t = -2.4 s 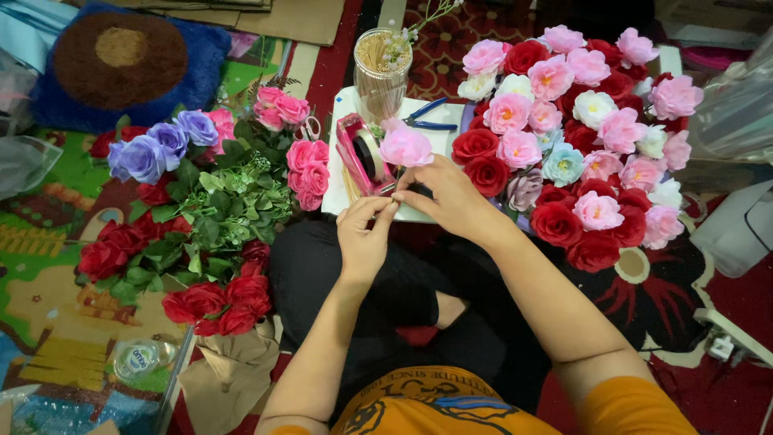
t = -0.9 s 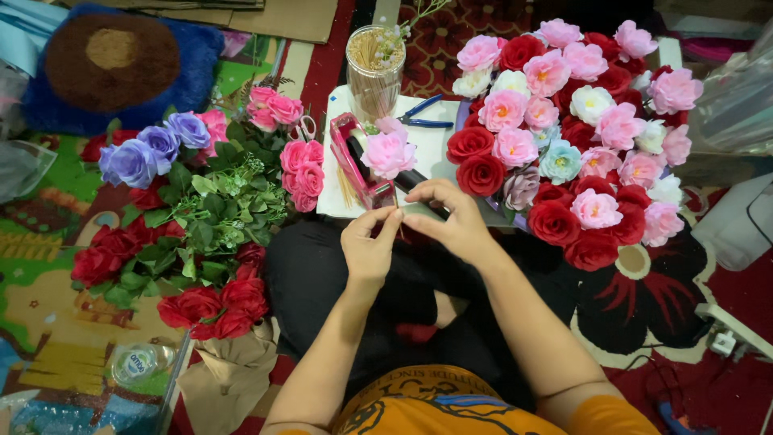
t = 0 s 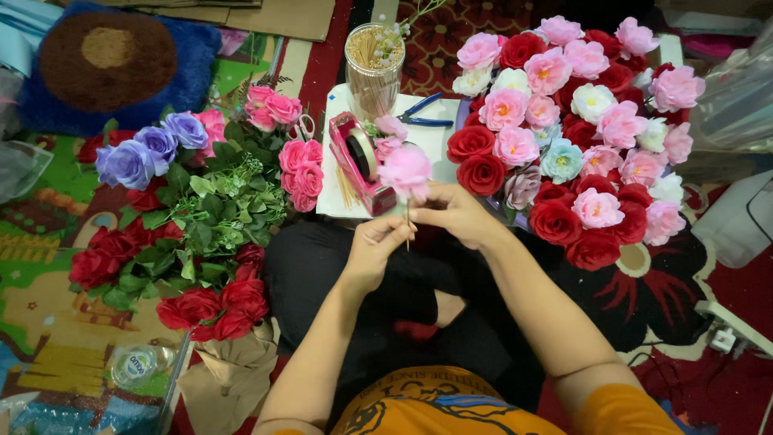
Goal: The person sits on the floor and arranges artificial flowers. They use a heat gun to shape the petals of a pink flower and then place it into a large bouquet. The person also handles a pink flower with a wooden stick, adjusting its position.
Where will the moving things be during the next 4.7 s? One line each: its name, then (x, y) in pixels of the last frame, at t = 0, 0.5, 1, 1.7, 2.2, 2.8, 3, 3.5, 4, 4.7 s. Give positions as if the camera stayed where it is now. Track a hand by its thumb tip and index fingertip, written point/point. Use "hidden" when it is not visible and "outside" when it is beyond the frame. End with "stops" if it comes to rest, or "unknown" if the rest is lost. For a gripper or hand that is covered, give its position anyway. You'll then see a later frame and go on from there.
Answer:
pink artificial flower on a wooden stick: (406, 170) (417, 162) (433, 149) (426, 167) (429, 163) (427, 176) (438, 175) (438, 113) (382, 76) (389, 104)
left hand: (412, 226)/(413, 234) (406, 215)/(405, 218) (415, 215)/(398, 189) (418, 219)/(411, 207) (410, 217)/(402, 208) (421, 231)/(416, 223) (419, 230)/(416, 225) (407, 167)/(402, 160) (376, 138)/(378, 136) (382, 161)/(378, 152)
right hand: (408, 215)/(408, 212) (402, 210)/(404, 204) (413, 197)/(416, 194) (412, 207)/(416, 210) (408, 202)/(416, 204) (413, 220)/(421, 224) (412, 220)/(421, 220) (403, 154)/(412, 148) (367, 122)/(378, 125) (379, 128)/(378, 117)

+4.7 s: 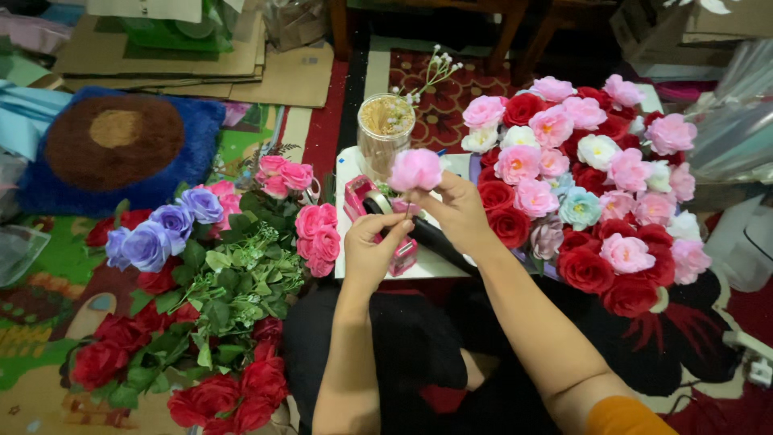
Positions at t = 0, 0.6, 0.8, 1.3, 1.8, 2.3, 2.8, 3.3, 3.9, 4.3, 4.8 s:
pink artificial flower on a wooden stick: (415, 170) (424, 170) (419, 176) (436, 196) (484, 298) (481, 336) (415, 305) (429, 145) (429, 192) (456, 204) (457, 184)
black heat gun with red nozzle: (435, 239) (435, 239) (435, 239) (435, 239) (435, 239) (435, 239) (443, 248) (508, 273) (523, 276) (542, 291) (550, 291)
left hand: (411, 225)/(406, 216) (416, 225)/(414, 216) (417, 225)/(412, 218) (429, 231)/(430, 222) (470, 319)/(468, 317) (480, 363)/(477, 360) (422, 326)/(421, 326) (428, 194)/(424, 184) (440, 218)/(438, 206) (460, 227)/(463, 221) (470, 233)/(466, 213)
right hand: (410, 195)/(408, 185) (415, 195)/(414, 184) (410, 201)/(411, 188) (430, 210)/(431, 199) (473, 309)/(480, 304) (495, 346)/(493, 316) (458, 272)/(456, 235) (534, 346)/(502, 271) (557, 343)/(516, 280) (583, 353)/(539, 301) (592, 365)/(563, 294)

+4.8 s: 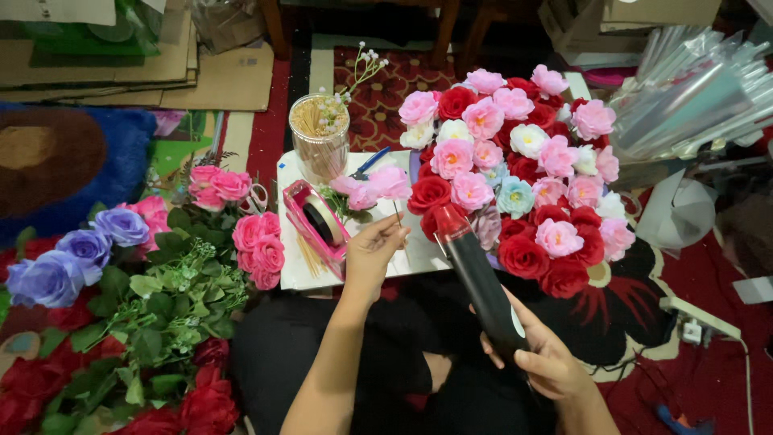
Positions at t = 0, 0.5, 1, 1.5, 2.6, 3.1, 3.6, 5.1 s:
pink artificial flower on a wooden stick: (389, 184) (388, 181) (408, 195) (396, 188) (420, 199) (421, 199) (415, 244) (421, 266)
black heat gun with red nozzle: (481, 284) (469, 275) (470, 267) (481, 279) (458, 283) (461, 279) (468, 311) (487, 306)
left hand: (406, 232)/(401, 212) (405, 232)/(399, 208) (407, 237)/(405, 216) (399, 233)/(395, 209) (399, 230)/(403, 217) (403, 231)/(406, 220) (406, 271)/(408, 271) (407, 285)/(412, 288)
right hand: (517, 354)/(494, 285) (495, 317)/(491, 271) (495, 310)/(493, 266) (511, 325)/(509, 280) (489, 329)/(487, 284) (490, 325)/(491, 280) (505, 363)/(501, 312) (522, 363)/(520, 313)

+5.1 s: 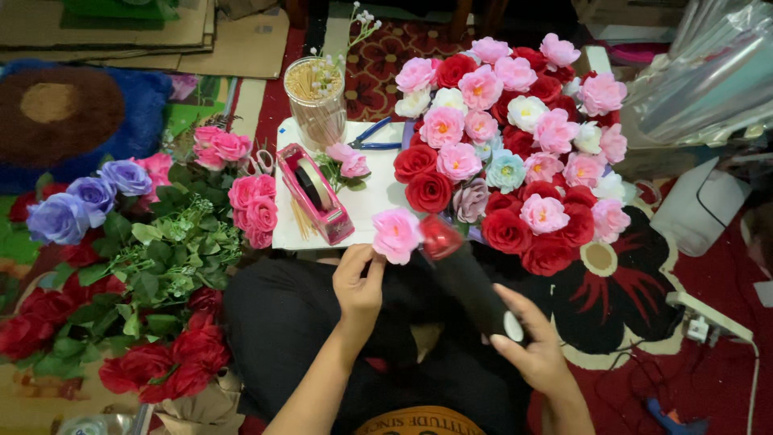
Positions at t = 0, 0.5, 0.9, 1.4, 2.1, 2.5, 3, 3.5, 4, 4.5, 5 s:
pink artificial flower on a wooden stick: (396, 234) (392, 238) (375, 221) (386, 225) (382, 219) (388, 227) (382, 224) (384, 233) (375, 212) (376, 224) (383, 244)
black heat gun with red nozzle: (471, 283) (476, 284) (472, 280) (457, 274) (453, 277) (462, 270) (455, 280) (460, 278) (472, 273) (478, 275) (464, 289)
left hand: (380, 252)/(386, 255) (363, 249)/(372, 248) (384, 253)/(382, 254) (377, 253)/(380, 249) (377, 256)/(378, 242) (382, 260)/(384, 243) (383, 261)/(379, 247) (369, 262)/(379, 241) (374, 253)/(370, 225) (368, 252)/(374, 246) (368, 254)/(377, 252)
right hand: (493, 338)/(499, 290) (504, 335)/(507, 290) (494, 330)/(500, 285) (481, 322)/(482, 278) (477, 323)/(474, 279) (486, 318)/(487, 274) (480, 325)/(476, 282) (489, 320)/(483, 278) (498, 320)/(496, 277) (503, 320)/(503, 278) (488, 333)/(483, 290)

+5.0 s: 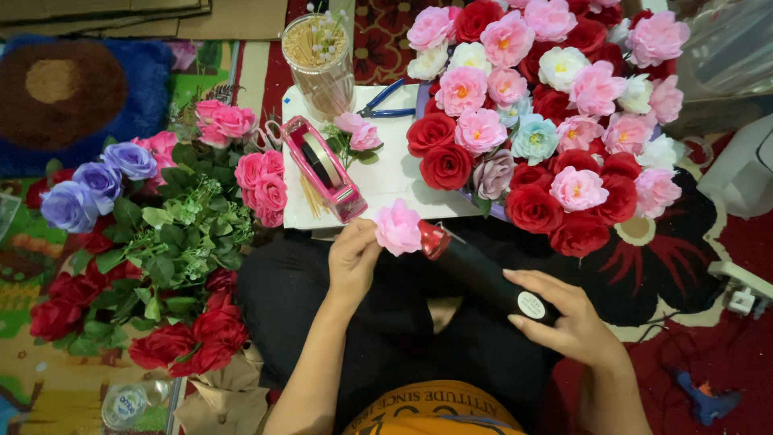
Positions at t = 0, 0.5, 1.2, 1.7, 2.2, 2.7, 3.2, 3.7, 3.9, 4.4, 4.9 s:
pink artificial flower on a wooden stick: (399, 227) (399, 223) (409, 240) (407, 237) (411, 241) (406, 232) (410, 246) (397, 232) (404, 233) (412, 250) (407, 244)
black heat gun with red nozzle: (487, 273) (491, 272) (489, 266) (493, 266) (487, 267) (478, 288) (482, 274) (482, 279) (478, 287) (484, 270) (487, 266)
left hand: (382, 238)/(392, 236) (380, 233)/(388, 229) (389, 238)/(399, 240) (389, 238)/(401, 239) (397, 244)/(404, 241) (389, 237)/(394, 233) (390, 244)/(403, 241) (391, 237)/(394, 231) (390, 238)/(396, 235) (395, 249)/(409, 245) (396, 243)/(398, 253)

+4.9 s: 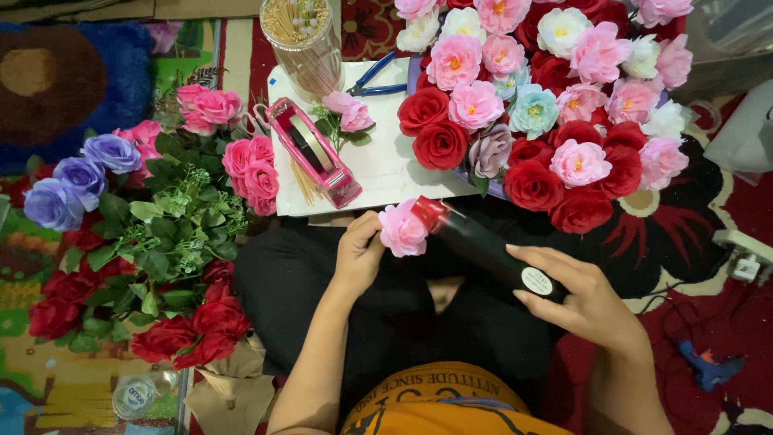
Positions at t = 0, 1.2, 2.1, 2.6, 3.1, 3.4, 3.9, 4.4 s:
pink artificial flower on a wooden stick: (403, 228) (397, 227) (404, 237) (390, 224) (400, 223) (402, 229) (388, 229) (396, 243)
black heat gun with red nozzle: (486, 248) (485, 271) (478, 260) (480, 263) (469, 275) (491, 251) (489, 279) (484, 271)
left hand: (391, 228)/(394, 238) (383, 226)/(390, 226) (389, 233)/(399, 235) (380, 225)/(388, 220) (384, 228)/(393, 227) (386, 228)/(395, 229) (376, 226)/(383, 223) (388, 239)/(396, 230)
right hand: (518, 298)/(512, 252) (521, 316)/(511, 273) (514, 306)/(503, 264) (515, 308)/(505, 266) (508, 318)/(494, 275) (523, 303)/(523, 260) (531, 326)/(518, 281) (521, 319)/(511, 276)

